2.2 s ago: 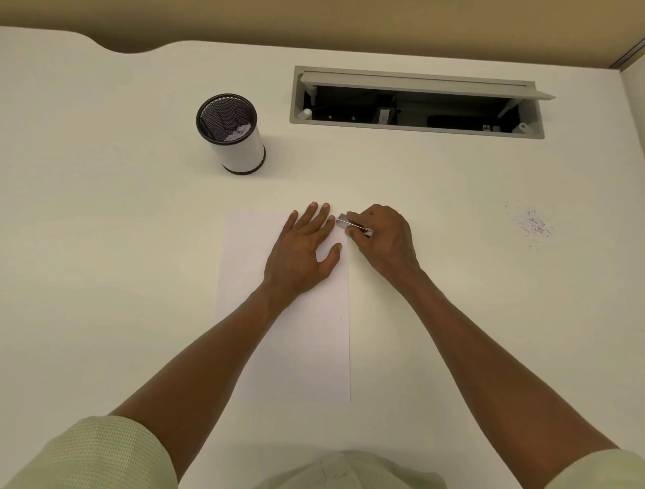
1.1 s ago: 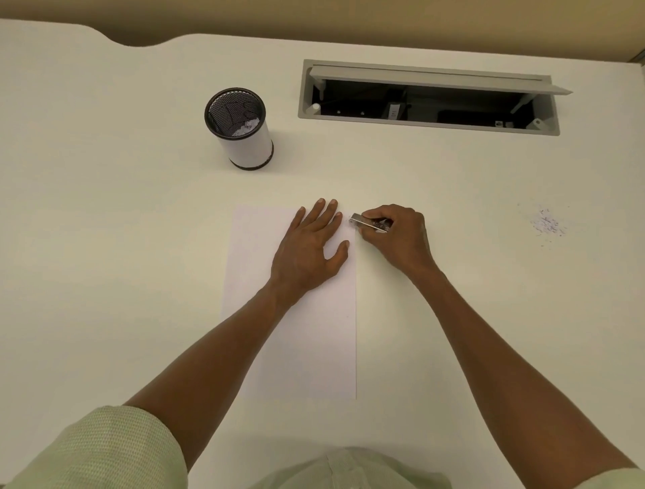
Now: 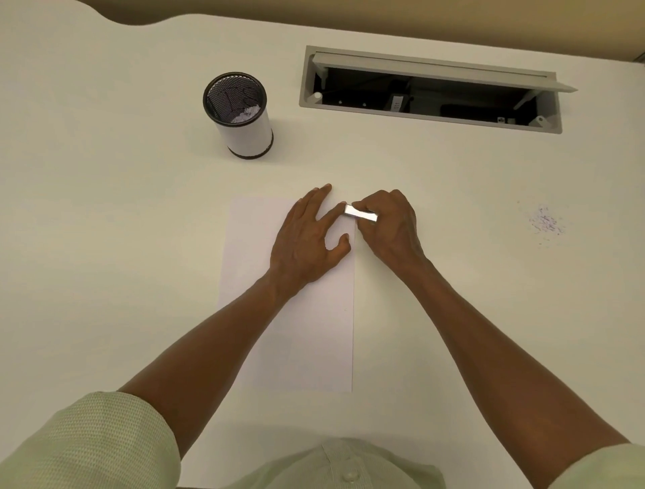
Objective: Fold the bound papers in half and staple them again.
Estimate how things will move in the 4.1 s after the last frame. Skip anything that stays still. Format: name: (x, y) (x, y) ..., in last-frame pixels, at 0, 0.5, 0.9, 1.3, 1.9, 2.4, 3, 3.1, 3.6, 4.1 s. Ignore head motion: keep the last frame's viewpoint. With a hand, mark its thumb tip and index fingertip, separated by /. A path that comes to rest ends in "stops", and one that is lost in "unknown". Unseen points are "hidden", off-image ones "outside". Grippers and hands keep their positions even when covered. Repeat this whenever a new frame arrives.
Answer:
right hand: (364, 217)/(359, 207) (359, 216)/(347, 213) (365, 227)/(360, 211) (367, 222)/(360, 205) (364, 217)/(354, 203) (365, 225)/(361, 209) (371, 218)/(359, 205) (370, 216)/(358, 204) (367, 213)/(351, 206) (360, 223)/(348, 218)

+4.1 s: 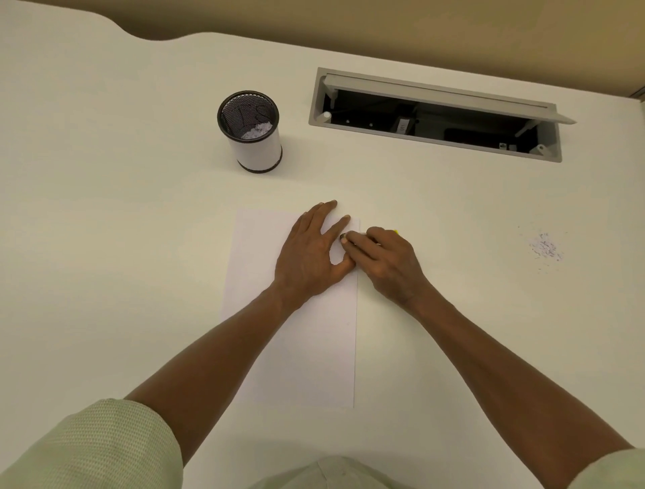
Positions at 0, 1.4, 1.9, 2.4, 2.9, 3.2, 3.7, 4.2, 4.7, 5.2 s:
stapled white printed papers: (291, 305) (288, 297) (315, 283) (353, 308) (348, 336) (344, 340) (338, 345) (327, 347) (315, 353) (295, 362)
small silver and yellow stapler: (371, 238) (401, 239) (401, 227) (379, 244) (393, 286) (397, 292) (391, 290) (381, 288) (377, 292) (372, 297)
left hand: (351, 248)/(343, 217) (348, 238)/(347, 210) (366, 200)/(371, 192) (359, 228)/(358, 232) (353, 264)/(355, 253) (356, 277)/(361, 271) (359, 275)/(368, 267) (354, 275)/(360, 265) (351, 279)/(351, 273) (349, 289)/(358, 296)
right hand: (365, 241)/(352, 236) (405, 244)/(405, 237) (380, 224)/(393, 235) (381, 236)/(383, 236) (383, 287)/(380, 272) (387, 287)/(384, 276) (380, 287)/(377, 269) (371, 285)/(373, 260) (365, 287)/(365, 269) (366, 295)/(366, 309)

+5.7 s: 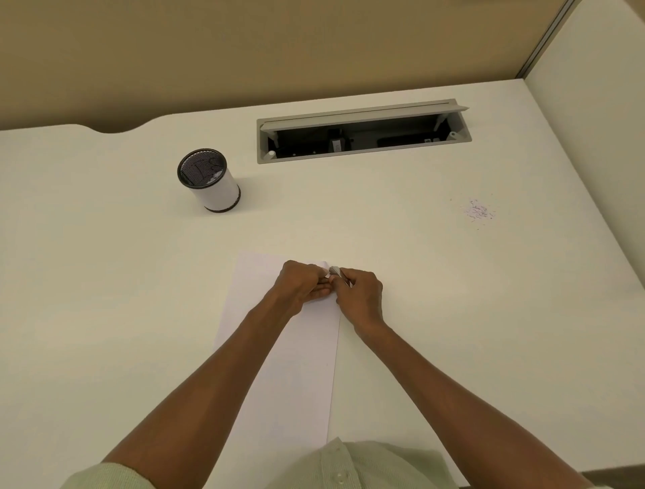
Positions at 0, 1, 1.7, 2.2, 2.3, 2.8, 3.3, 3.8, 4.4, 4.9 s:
stapled white printed papers: (277, 353) (275, 348) (281, 343) (281, 346) (280, 346) (280, 343) (268, 345) (265, 339) (261, 342) (246, 361)
small silver and yellow stapler: (341, 276) (349, 280) (342, 256) (345, 253) (345, 253) (377, 235) (393, 236) (387, 213) (380, 204) (384, 223)
left hand: (326, 276)/(328, 279) (326, 275)/(328, 276) (325, 261)/(324, 259) (322, 267)/(320, 269) (319, 266)/(317, 267) (301, 257)/(300, 256) (268, 252)/(268, 250) (258, 249)/(259, 244) (252, 250)/(252, 245) (225, 255)/(227, 250)
right hand: (331, 268)/(342, 293) (342, 277)/(352, 294) (331, 263)/(338, 252) (335, 258)/(349, 249) (338, 259)/(350, 252) (380, 234)/(378, 250) (390, 234)/(398, 247) (384, 210)/(393, 220) (375, 196)/(390, 207) (322, 261)/(319, 264)

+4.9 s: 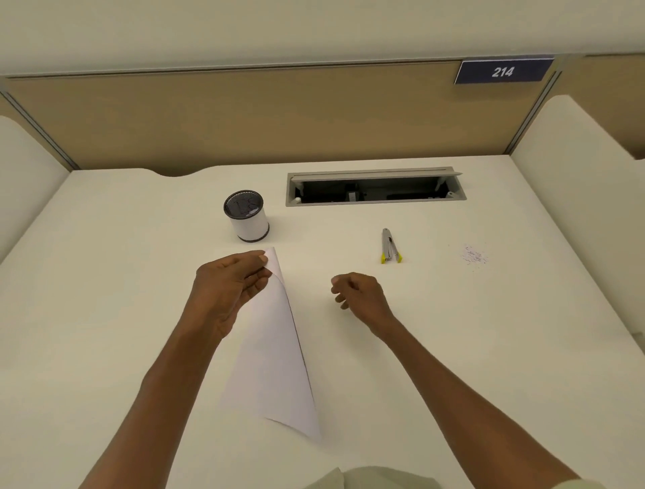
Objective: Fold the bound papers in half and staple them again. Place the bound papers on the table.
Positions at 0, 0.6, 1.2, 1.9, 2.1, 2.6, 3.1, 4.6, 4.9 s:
stapled white printed papers: (270, 348) (269, 330) (320, 289) (331, 319) (325, 296) (337, 261) (363, 288) (304, 279) (274, 295)
left hand: (264, 260)/(265, 257) (226, 216)/(243, 212) (277, 265)/(286, 261) (306, 319)/(303, 299) (295, 303)/(299, 291) (309, 284)/(306, 264) (277, 276)/(273, 261) (267, 320)/(260, 301) (261, 333)/(253, 322)
right hand: (336, 281)/(333, 285) (300, 297)/(288, 283) (363, 283)/(366, 267) (358, 330)/(363, 313) (363, 325)/(369, 309) (380, 308)/(393, 281) (414, 305)/(421, 283) (374, 296)/(385, 278) (346, 284)/(359, 291)

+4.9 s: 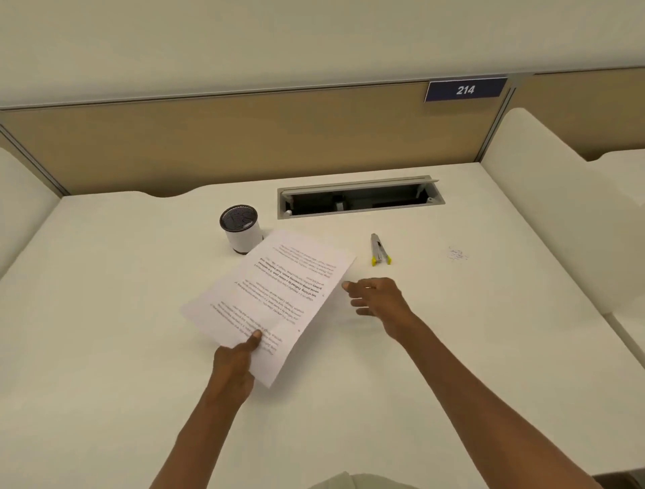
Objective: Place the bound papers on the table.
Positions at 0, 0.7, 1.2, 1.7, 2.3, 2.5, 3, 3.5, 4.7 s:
stapled white printed papers: (274, 299) (286, 287) (297, 279) (298, 263) (301, 253) (301, 251) (298, 254) (298, 256) (300, 259)
small silver and yellow stapler: (379, 250) (379, 250) (379, 250) (379, 250) (381, 247) (387, 245) (360, 279) (351, 282) (345, 284)
left hand: (263, 336)/(254, 328) (292, 314)/(285, 309) (313, 315)/(308, 309) (316, 292)/(314, 288) (318, 276)/(315, 272) stops
right hand: (342, 284)/(354, 291) (315, 322)/(317, 325) (323, 296)/(323, 298) (366, 265)/(382, 265) (375, 259)/(391, 259) (376, 248)/(388, 244) (356, 260)/(345, 271) (341, 266)/(334, 271) (333, 271)/(328, 279)

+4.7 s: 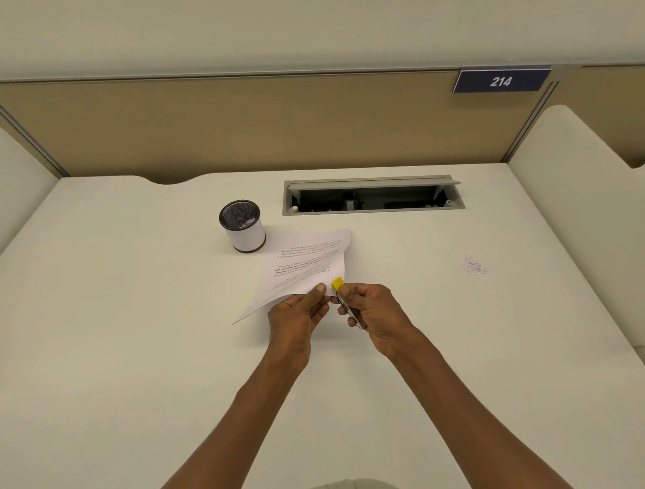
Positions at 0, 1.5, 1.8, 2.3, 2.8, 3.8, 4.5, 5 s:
stapled white printed papers: (300, 270) (299, 261) (296, 259) (297, 231) (335, 246) (361, 284) (358, 280) (340, 270)
small silver and yellow stapler: (349, 302) (374, 255) (372, 250) (379, 251) (396, 252) hidden hidden hidden
left hand: (321, 289)/(322, 283) (304, 285)/(307, 280) (302, 280)/(303, 273) (297, 232)/(310, 224) (317, 157)/(327, 183) (324, 210)/(330, 195) (364, 180)/(366, 169) (276, 185)/(266, 207)
right hand: (336, 286)/(330, 293) (370, 260)/(379, 263) (371, 252)/(379, 242) (369, 220)/(369, 208) (400, 206)/(398, 183) (370, 166)/(364, 168) (327, 241)/(372, 168) (394, 199)/(385, 174)

